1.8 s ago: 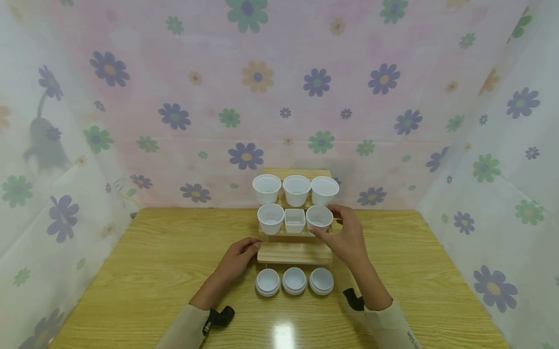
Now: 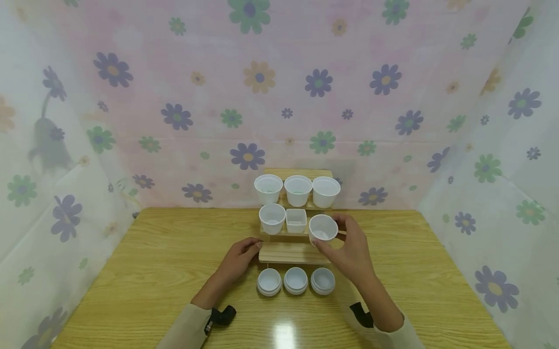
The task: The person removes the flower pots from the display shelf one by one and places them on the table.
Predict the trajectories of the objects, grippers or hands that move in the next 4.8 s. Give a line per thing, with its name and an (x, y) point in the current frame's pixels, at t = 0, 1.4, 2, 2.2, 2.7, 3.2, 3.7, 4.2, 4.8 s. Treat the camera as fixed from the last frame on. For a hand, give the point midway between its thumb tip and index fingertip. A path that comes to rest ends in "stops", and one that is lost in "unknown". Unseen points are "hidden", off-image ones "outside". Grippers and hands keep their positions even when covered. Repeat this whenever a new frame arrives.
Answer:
round white flower pot: (323, 230) (303, 264) (285, 281) (281, 288) (268, 301) (263, 307) stops
right hand: (316, 230) (294, 263) (276, 281) (271, 288) (261, 302) (255, 307) (255, 307) (256, 305) (269, 278)

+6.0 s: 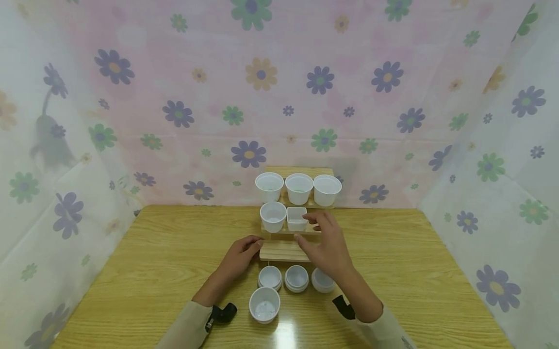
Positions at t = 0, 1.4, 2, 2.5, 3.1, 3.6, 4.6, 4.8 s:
square white flower pot: (297, 218) (297, 218) (298, 220) (300, 227) (300, 240) (301, 255) (302, 289) (301, 295)
right hand: (295, 228) (293, 218) (295, 220) (297, 226) (299, 241) (298, 256) (299, 291) (298, 297)

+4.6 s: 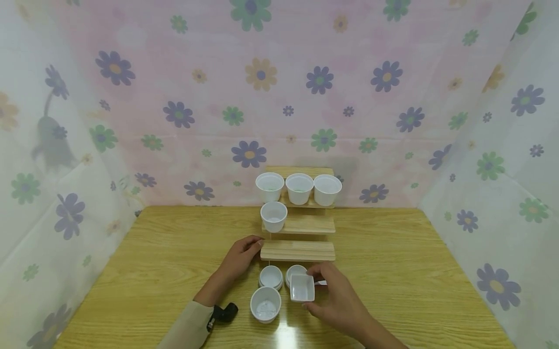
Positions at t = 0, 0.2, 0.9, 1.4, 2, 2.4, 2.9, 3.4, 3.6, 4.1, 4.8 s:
square white flower pot: (302, 288) (302, 294) (296, 304) stops
right hand: (300, 290) (299, 296) (294, 305) (294, 307) (293, 306) (296, 294) (294, 279) (293, 263) (291, 257) (284, 243) (279, 225)

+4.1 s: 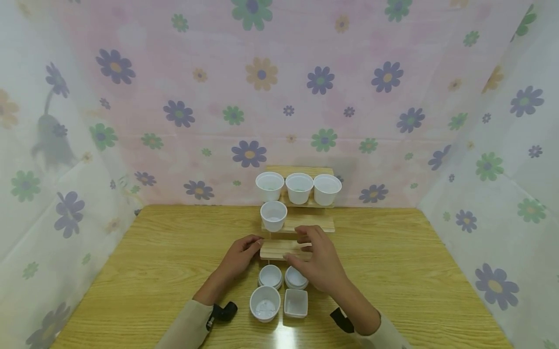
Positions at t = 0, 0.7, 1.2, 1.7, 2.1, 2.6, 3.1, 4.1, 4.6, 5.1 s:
round white flower pot: (273, 215) (273, 215) (273, 215) (274, 215) (274, 215) (274, 215) (276, 216) (284, 220) (292, 227) (298, 237)
right hand: (284, 243) (279, 224) (273, 218) (271, 216) (271, 215) (270, 214) (271, 215) (278, 219) (286, 227) (293, 234)

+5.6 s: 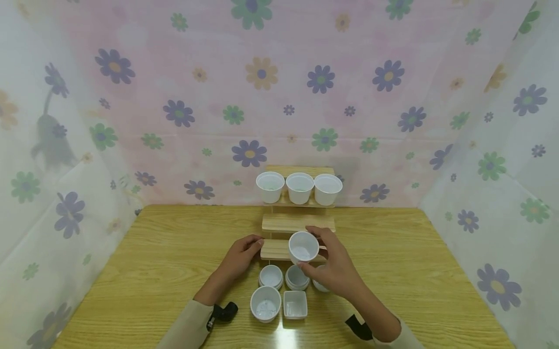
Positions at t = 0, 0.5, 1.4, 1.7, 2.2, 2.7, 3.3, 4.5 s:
round white flower pot: (303, 247) (310, 259) (319, 279) (323, 286) (328, 296) (327, 302) stops
right hand: (296, 247) (301, 259) (309, 278) (313, 286) (319, 298) (318, 305) (318, 307) (319, 280)

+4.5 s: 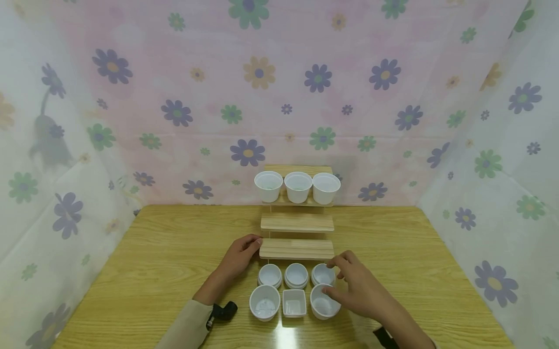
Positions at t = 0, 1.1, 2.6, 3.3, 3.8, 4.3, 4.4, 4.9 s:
right hand: (318, 278) (325, 229) (327, 196) stops

